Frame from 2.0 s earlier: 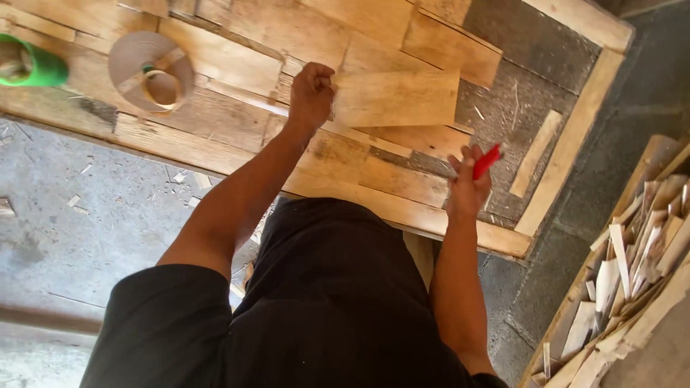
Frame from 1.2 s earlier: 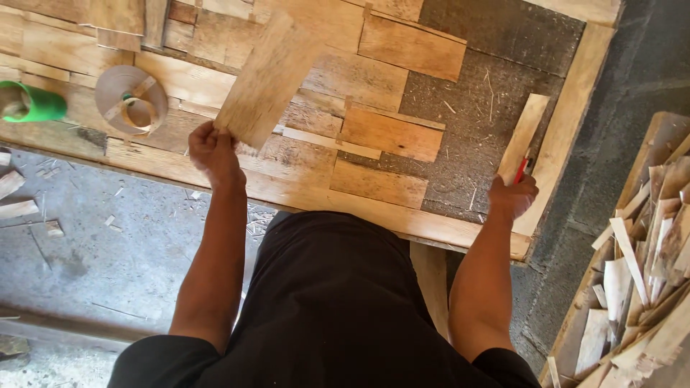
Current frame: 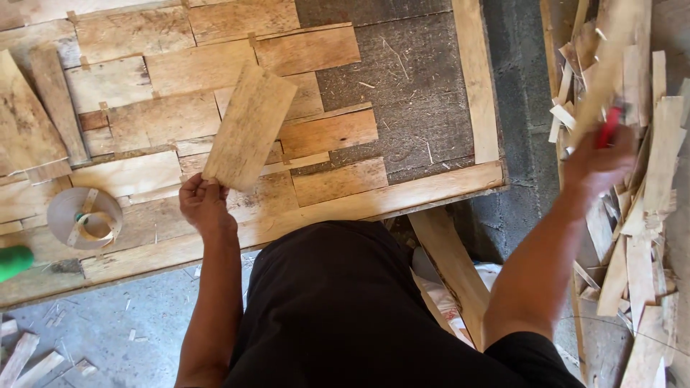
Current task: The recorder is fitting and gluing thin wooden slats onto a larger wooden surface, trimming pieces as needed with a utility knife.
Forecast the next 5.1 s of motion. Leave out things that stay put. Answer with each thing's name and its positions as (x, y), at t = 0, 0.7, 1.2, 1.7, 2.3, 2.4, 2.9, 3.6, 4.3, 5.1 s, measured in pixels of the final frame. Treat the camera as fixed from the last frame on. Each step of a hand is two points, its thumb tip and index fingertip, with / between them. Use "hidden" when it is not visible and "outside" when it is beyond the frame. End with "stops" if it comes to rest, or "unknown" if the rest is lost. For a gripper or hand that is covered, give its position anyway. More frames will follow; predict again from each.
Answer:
wide rectangular wooden slat: (249, 127) (290, 133) (354, 101) (389, 74) (381, 75) (379, 74) (377, 74) stops
narrow wooden strip: (604, 70) (482, 78) stops
red utility knife: (610, 124) (494, 102) (433, 86) (457, 78) (447, 72) (445, 71) (441, 69) (435, 68) stops
left hand: (212, 178)/(201, 176) (241, 172)/(231, 166) (294, 106)/(288, 95) (318, 117)/(319, 105) (341, 126)/(329, 104) (341, 124)/(328, 103) (341, 127)/(329, 102) (340, 130)/(331, 102) (342, 128)/(330, 101) (322, 126)/(325, 94)
right hand: (594, 133)/(598, 130) (479, 108)/(486, 109) (415, 97)/(418, 90) (434, 83)/(442, 79) (425, 79)/(431, 76) (424, 79)/(430, 76) (420, 80)/(427, 77) (420, 79)/(426, 78) (417, 80)/(424, 79) (415, 81)/(430, 78)

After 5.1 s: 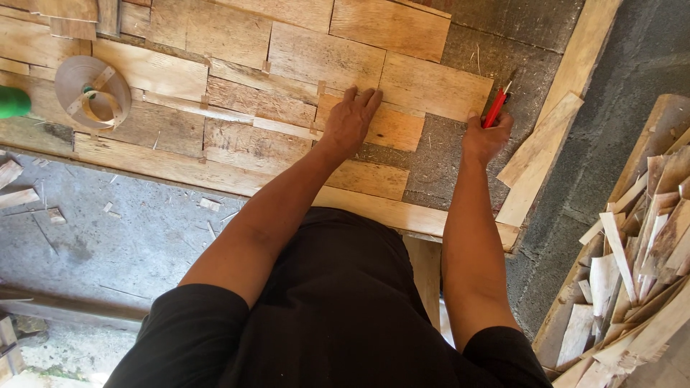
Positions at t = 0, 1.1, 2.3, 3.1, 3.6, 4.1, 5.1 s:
wide rectangular wooden slat: (434, 88) (434, 92) (428, 88) (407, 78) stops
red utility knife: (497, 106) (491, 109) (474, 109) (473, 107) (472, 102) (471, 87) (404, 119)
left hand: (362, 120)/(378, 89) (379, 95)/(396, 66) (381, 93)/(400, 61) (379, 112)/(378, 72) (248, 175)/(237, 164) (211, 181)/(200, 176) (121, 84)/(114, 87)
right hand: (473, 110)/(490, 113) (469, 115)/(480, 117) (466, 116)/(484, 113) (474, 127)/(501, 118) (455, 119)/(485, 106) (456, 109)/(482, 99) (391, 125)/(403, 116)

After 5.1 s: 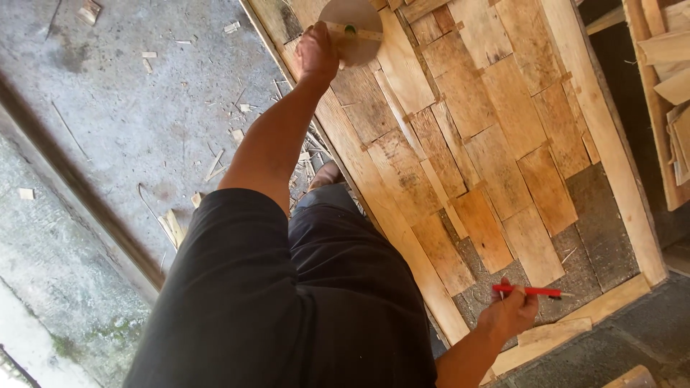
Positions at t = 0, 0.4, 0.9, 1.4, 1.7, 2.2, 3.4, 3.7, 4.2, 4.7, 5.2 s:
red utility knife: (533, 291) (493, 223) (364, 160) (350, 148) (348, 149) (350, 151) (391, 152) (410, 166) (474, 230) (495, 254) (512, 264)
green plastic cup with sponge: (301, 9) (301, 9) (301, 9) (301, 9) (301, 9) (301, 9) (301, 9) (301, 9) (297, 8) outside (467, 64)
short piece of brown paper tape: hidden hidden (321, 136) (321, 150) (320, 152) (320, 153) (364, 158) (380, 171) (455, 228) (471, 248) (483, 248)
left hand: (332, 42)/(325, 37) (311, 63)/(308, 60) (320, 133)/(328, 116) (320, 153)/(335, 132) (317, 155)/(335, 134) (318, 155)/(338, 139) (346, 138)/(340, 117) (312, 39)/(255, 7) (311, 12)/outside (329, 2)/outside (472, 81)/(481, 22)
right hand: (522, 287)/(528, 286) (478, 223)/(489, 217) (373, 169)/(376, 161) (365, 153)/(369, 149) (363, 154)/(365, 149) (371, 161)/(369, 152) (366, 165)/(370, 163) (386, 181)/(389, 179) (449, 229)/(451, 227) (474, 249)/(476, 247) (489, 258)/(491, 257)

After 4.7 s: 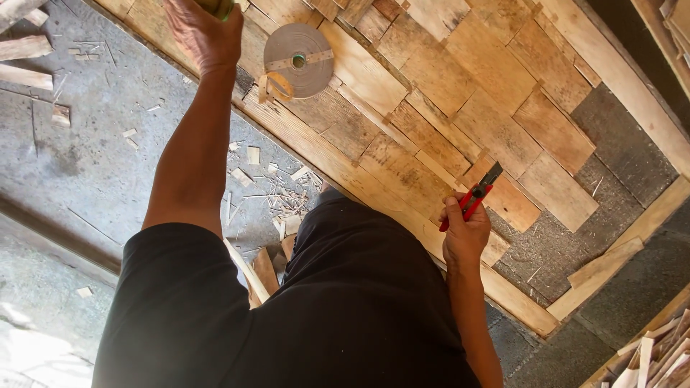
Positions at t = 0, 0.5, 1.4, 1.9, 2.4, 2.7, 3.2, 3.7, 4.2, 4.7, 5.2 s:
red utility knife: (473, 197) (494, 201) (504, 215) (499, 206) (481, 163) (463, 153) (432, 134) (430, 121) (429, 119) (420, 118) (425, 113)
green plastic cup with sponge: (217, 8) (392, 17) (444, 56) (417, 72) stops
short piece of brown paper tape: (448, 198) (461, 195) (482, 209) (475, 202) (447, 171) (424, 152) (390, 141) (386, 130) (381, 120) (387, 123) (392, 122)
left hand: (231, 7)/outside (396, 32)/outside (440, 80)/(444, 9) (448, 92)/(440, 22) (450, 172)/(443, 171) (420, 145)/(411, 153) (385, 128)/(381, 134) (372, 109)/(368, 116) (366, 107)/(372, 114) (385, 129)/(378, 112) (385, 116)/(382, 114)
right hand: (451, 199)/(454, 196) (469, 203)/(472, 201) (482, 214)/(484, 211) (476, 205)/(478, 203) (449, 169)/(459, 166) (429, 161)/(439, 155) (397, 147)/(407, 141) (392, 138)/(405, 129) (395, 133)/(408, 124) (394, 132)/(399, 119) (399, 129)/(401, 126)

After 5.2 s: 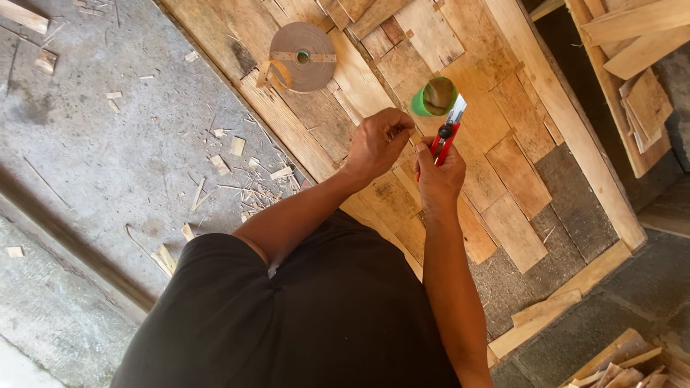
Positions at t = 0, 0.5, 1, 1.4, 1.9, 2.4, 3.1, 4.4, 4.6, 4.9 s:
red utility knife: (445, 135) (473, 102) (459, 92) (459, 92) (467, 98) (479, 92) (476, 102) (478, 97) (469, 99) (465, 108)
short piece of brown paper tape: (416, 137) (439, 103) (428, 93) (430, 92) (439, 106) (444, 100) (430, 105) (420, 120) (426, 127) (423, 127)
left hand: (413, 130)/(410, 128) (432, 94)/(434, 84) (430, 96)/(408, 67) (436, 97)/(399, 65) (436, 93)/(402, 62) (437, 91)/(436, 83) (428, 104)/(423, 94) (411, 118)/(401, 104) (418, 134)/(417, 130) (411, 139)/(417, 136)
right hand: (420, 144)/(421, 143) (442, 111)/(451, 110) (434, 99)/(447, 107) (435, 100)/(446, 108) (445, 111)/(457, 112) (456, 109)/(470, 100) (437, 99)/(471, 113) (440, 115)/(454, 105) (434, 123)/(446, 112) (441, 127)/(451, 116)

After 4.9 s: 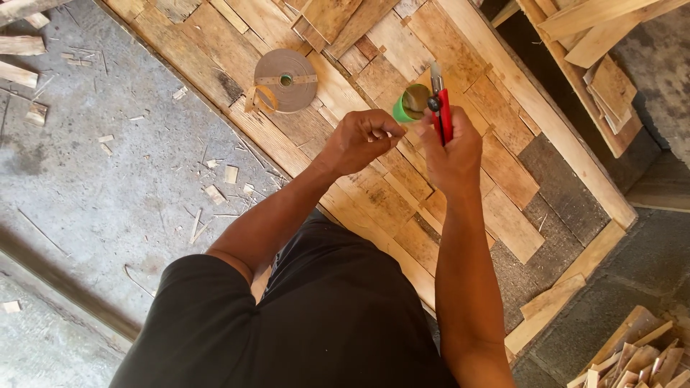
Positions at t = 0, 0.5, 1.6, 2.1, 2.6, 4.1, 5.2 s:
red utility knife: (440, 108) (412, 148) (399, 151) (406, 154) (403, 153) (507, 292) (515, 291)
short piece of brown paper tape: (403, 129) (384, 126) (378, 137) (381, 136) (380, 136) (385, 186) (468, 240)
left hand: (394, 142)/(399, 138) (383, 135)/(393, 121) (379, 143)/(385, 129) (379, 144)/(389, 126) (379, 144)/(389, 127) (389, 176)/(389, 151) (487, 231)/(485, 207)
right hand: (420, 127)/(428, 117) (420, 155)/(421, 141) (409, 161)/(411, 149) (415, 166)/(417, 152) (411, 164)/(416, 151) (502, 288)/(508, 294) (465, 241)/(463, 239)

